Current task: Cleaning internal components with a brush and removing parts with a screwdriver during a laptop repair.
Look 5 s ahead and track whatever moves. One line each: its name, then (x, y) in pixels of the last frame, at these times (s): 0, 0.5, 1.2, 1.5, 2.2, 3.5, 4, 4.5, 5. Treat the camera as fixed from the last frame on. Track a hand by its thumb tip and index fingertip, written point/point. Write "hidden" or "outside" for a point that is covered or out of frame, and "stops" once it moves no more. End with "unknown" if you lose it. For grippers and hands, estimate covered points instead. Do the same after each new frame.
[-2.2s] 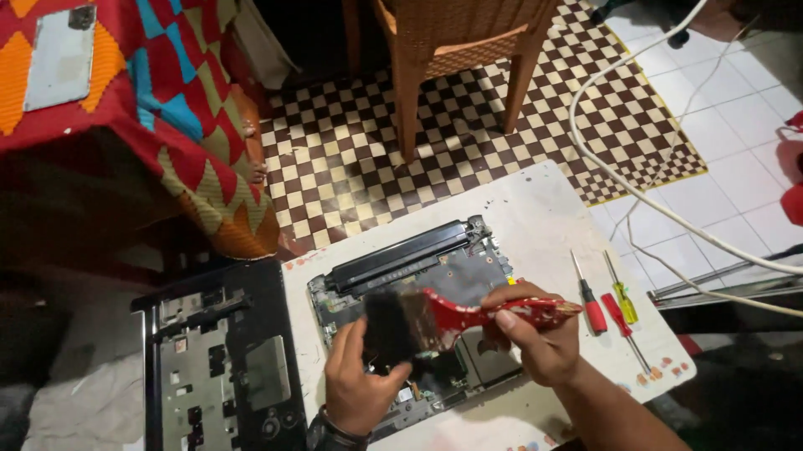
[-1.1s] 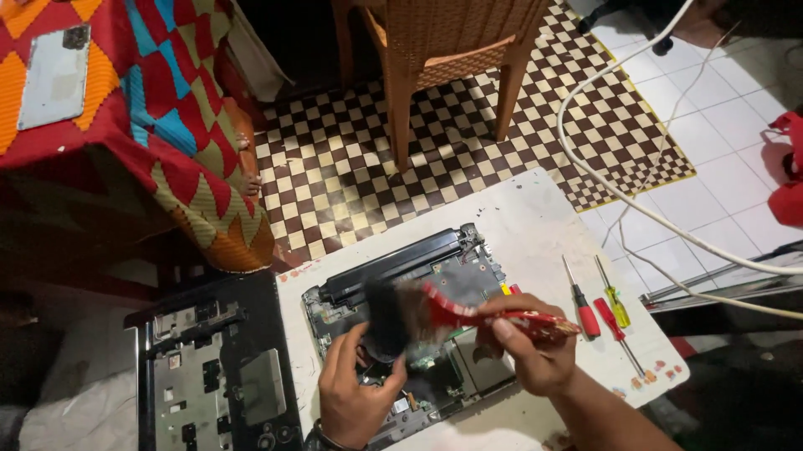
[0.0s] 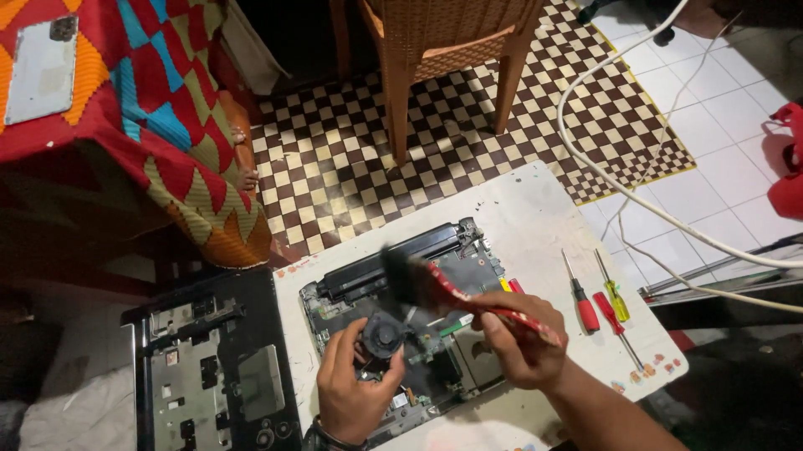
red-handled paintbrush: (459, 299) (449, 327) (463, 308) (458, 311) (445, 327) (443, 339) (446, 331) (446, 329) (441, 335)
small black cooling fan: (380, 336) (376, 356) (383, 337) (383, 337) (372, 353) hidden hidden (372, 354) (374, 351)
right hand: (491, 318)/(475, 301) (485, 332)/(466, 322) (496, 328)/(479, 308) (494, 328)/(475, 311) (480, 335)/(458, 327) (482, 339)/(459, 331) (484, 334)/(461, 320) (484, 332)/(462, 321) (479, 340)/(456, 335)

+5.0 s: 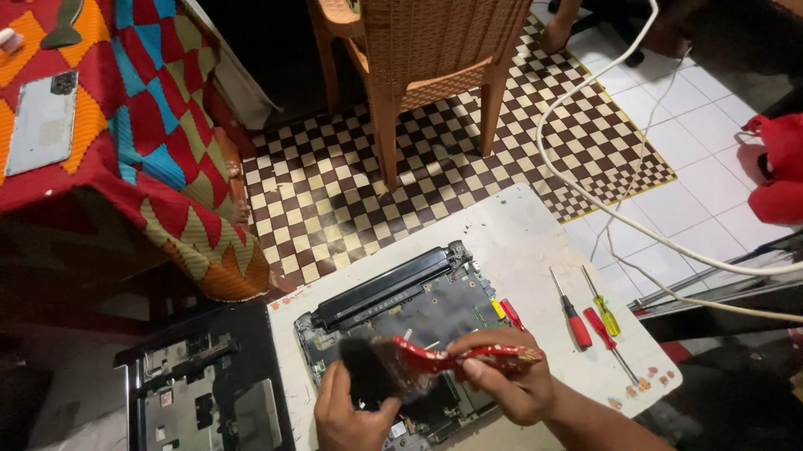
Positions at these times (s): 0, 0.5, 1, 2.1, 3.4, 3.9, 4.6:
red-handled paintbrush: (434, 361) (445, 348) (450, 333) (450, 327) (436, 363) (445, 343) (439, 347)
small black cooling fan: (370, 380) (372, 376) (378, 368) (380, 365) (368, 390) (376, 372) (373, 378)
right hand: (471, 364)/(448, 360) (484, 356)/(462, 349) (481, 346)/(463, 326) (481, 340)/(463, 323) (472, 368)/(448, 363) (480, 349)/(460, 335) (469, 354)/(450, 340)

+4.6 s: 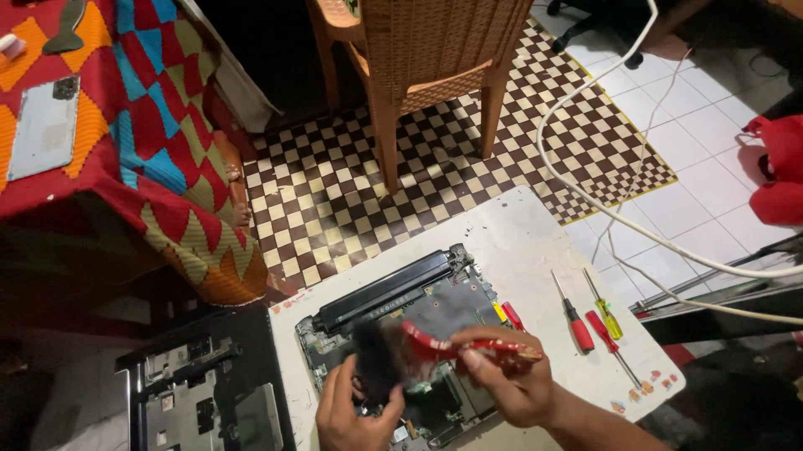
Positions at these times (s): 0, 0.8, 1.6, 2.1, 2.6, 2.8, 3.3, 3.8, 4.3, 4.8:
red-handled paintbrush: (440, 351) (436, 361) (442, 358) (467, 320) (466, 330) (467, 353) (490, 300) (476, 346) (483, 347) (479, 336)
small black cooling fan: (374, 382) (371, 388) (371, 390) (378, 368) (375, 366) (372, 369) (375, 367) (365, 372) (359, 368) (367, 364)
left hand: (392, 386)/(359, 359) (394, 387)/(358, 357) (393, 386)/(355, 356) (395, 379)/(361, 354) (392, 380)/(358, 356) (396, 383)/(355, 355) (391, 381)/(354, 355) (350, 382)/(364, 343) (345, 379)/(363, 380) (354, 379)/(367, 362)
right hand: (470, 358)/(452, 344) (470, 368)/(450, 356) (481, 362)/(463, 348) (500, 334)/(490, 316) (498, 332)/(487, 322) (512, 347)/(497, 338) (529, 315)/(523, 304) (521, 345)/(509, 328) (532, 359)/(520, 343) (519, 346)/(509, 325)

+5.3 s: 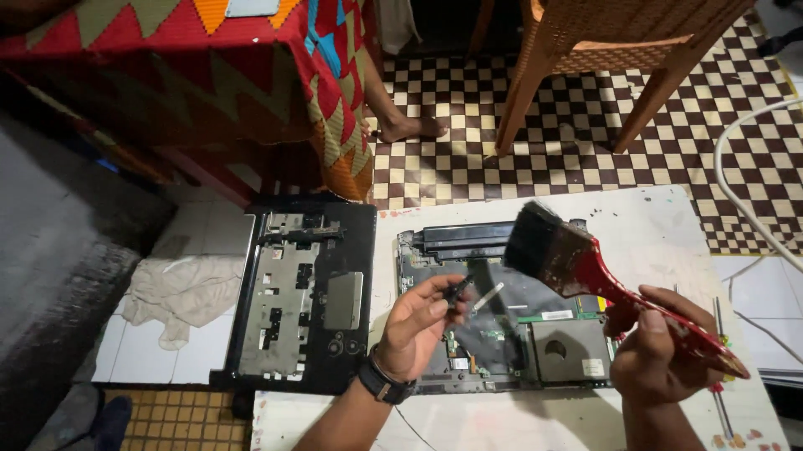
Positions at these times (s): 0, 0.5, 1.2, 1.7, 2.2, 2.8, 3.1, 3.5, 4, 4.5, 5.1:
red-handled paintbrush: (605, 282) (602, 270) (596, 264) (596, 261) (591, 260) (571, 284) (564, 296) (596, 270) (612, 277) (617, 279) (650, 276)
small black cooling fan: (458, 291) (465, 299) (471, 300) (469, 300) (468, 300) (466, 298) (461, 299) (469, 304) (364, 253) (288, 262) (297, 268)
left hand: (443, 308)/(460, 280) (459, 324)/(468, 286) (469, 326)/(471, 286) (468, 325)/(468, 285) (469, 326)/(467, 285) (472, 317)/(455, 275) (472, 318)/(454, 276) (478, 322)/(459, 283) (363, 281)/(361, 240) (300, 273)/(274, 251) (310, 276)/(280, 255)
right hand: (650, 313)/(653, 294) (641, 296)/(644, 279) (632, 293)/(633, 273) (623, 284)/(622, 265) (620, 290)/(621, 270) (619, 299)/(611, 287) (611, 301)/(601, 292) (636, 295)/(637, 289) (660, 301)/(656, 298) (671, 303)/(664, 296) (717, 304)/(708, 290)

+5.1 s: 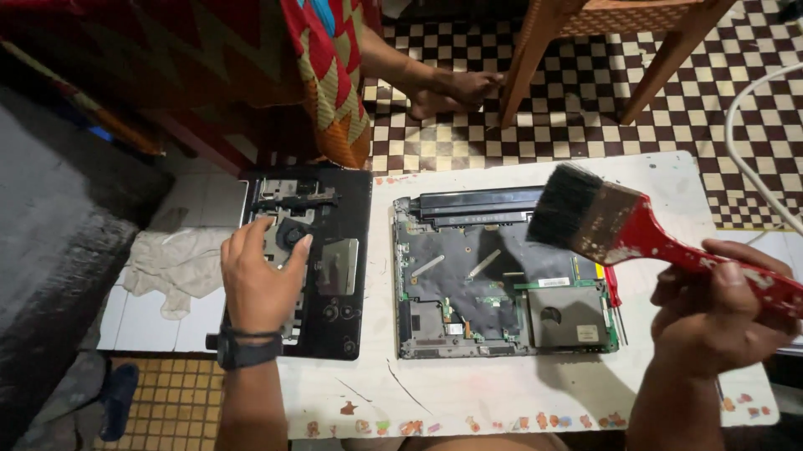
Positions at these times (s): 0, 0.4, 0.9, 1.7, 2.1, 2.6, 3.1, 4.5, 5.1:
red-handled paintbrush: (655, 242) (692, 246) (634, 244) (671, 221) (648, 226) (632, 228) stops
red and black screwdriver: (675, 339) (675, 339) hidden hidden hidden hidden (663, 295) (513, 318) (454, 310)
left hand: (306, 242)/(275, 220) (467, 284)/(460, 247) (480, 284)/(481, 253) (474, 287)/(478, 260) (450, 282)/(447, 248) (416, 249)/(416, 221) (424, 304)/(438, 276) (407, 268)/(418, 249) (426, 279)/(430, 264)
right hand: (724, 268)/(714, 255) (758, 280)/(745, 253) (646, 292)/(640, 270) (691, 281)/(677, 250) (652, 279)/(649, 252) (652, 306)/(650, 253) (671, 306)/(685, 290) (547, 340)/(538, 324) (478, 333)/(475, 329)

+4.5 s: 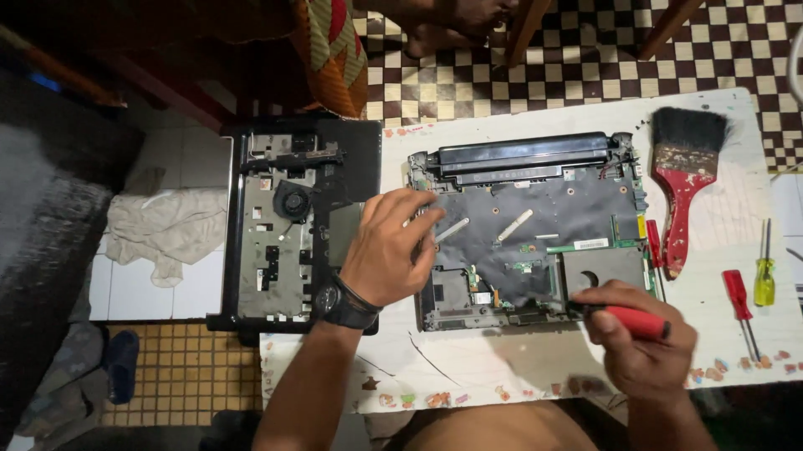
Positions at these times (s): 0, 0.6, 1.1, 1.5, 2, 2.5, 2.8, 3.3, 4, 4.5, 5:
red and black screwdriver: (607, 317) (530, 306) (518, 302) (505, 299) (494, 299) (482, 297) (485, 299) (485, 302) (489, 296) stops
left hand: (428, 236)/(441, 214) (450, 247)/(453, 230) (449, 247)/(452, 228) (458, 260)/(466, 250) (486, 304)/(468, 297) (487, 306)/(465, 297) (482, 303)/(482, 298) (484, 309)/(491, 298) (491, 317)/(497, 284) (483, 304)/(493, 279) (486, 298)/(490, 288)
right hand: (596, 315)/(582, 295) (513, 307)/(508, 301) (504, 302)/(504, 298) (485, 303)/(491, 297) (476, 321)/(490, 277) (498, 306)/(476, 292) (492, 319)/(474, 269) (495, 321)/(475, 279) (488, 309)/(486, 288) (494, 303)/(483, 285) (495, 302)/(477, 257)

